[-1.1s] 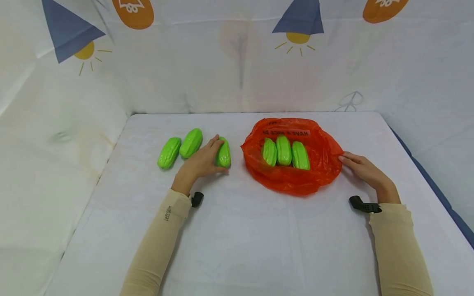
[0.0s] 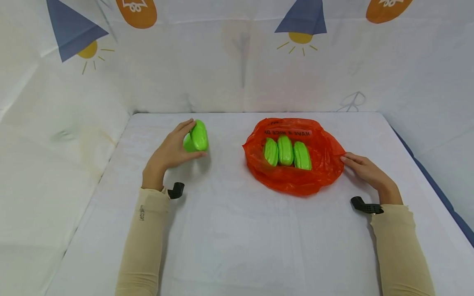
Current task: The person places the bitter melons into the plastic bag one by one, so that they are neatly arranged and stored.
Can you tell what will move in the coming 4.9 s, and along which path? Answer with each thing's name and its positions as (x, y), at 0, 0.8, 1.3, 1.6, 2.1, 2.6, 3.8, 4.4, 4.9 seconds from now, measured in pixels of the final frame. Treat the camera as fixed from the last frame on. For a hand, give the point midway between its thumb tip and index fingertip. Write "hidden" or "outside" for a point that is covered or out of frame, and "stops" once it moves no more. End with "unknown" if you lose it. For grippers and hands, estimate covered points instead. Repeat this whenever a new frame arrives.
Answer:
green bitter melon: (199, 136) (227, 138) (249, 134) (265, 127) (292, 132) (303, 140) (301, 147) stops
left hand: (201, 137) (229, 140) (252, 134) (269, 129) (298, 132) (310, 142) (307, 150) stops

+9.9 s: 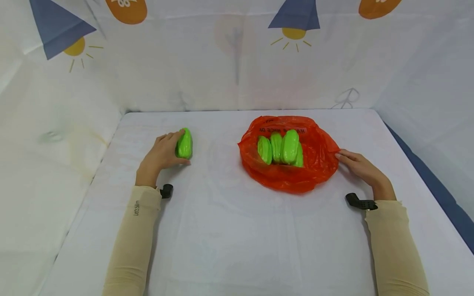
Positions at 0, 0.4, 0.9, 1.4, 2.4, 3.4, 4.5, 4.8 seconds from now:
green bitter melon: (184, 143) (184, 138) (183, 133) (203, 137) (253, 121) (287, 135) (313, 155) (313, 155)
left hand: (185, 146) (184, 140) (183, 136) (204, 141) (256, 124) (294, 139) (319, 157) (326, 157)

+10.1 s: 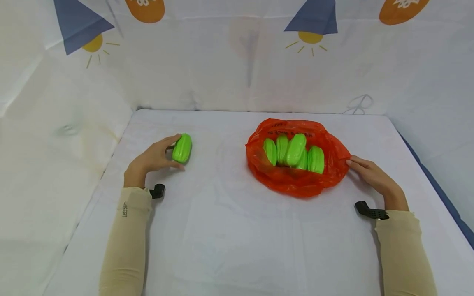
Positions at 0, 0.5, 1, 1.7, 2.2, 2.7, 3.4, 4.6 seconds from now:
green bitter melon: (182, 149) (187, 141) (209, 136) (256, 133) (277, 133) (295, 139) (305, 143) (285, 149)
left hand: (180, 151) (186, 144) (208, 141) (257, 137) (279, 137) (297, 144) (309, 147) (284, 154)

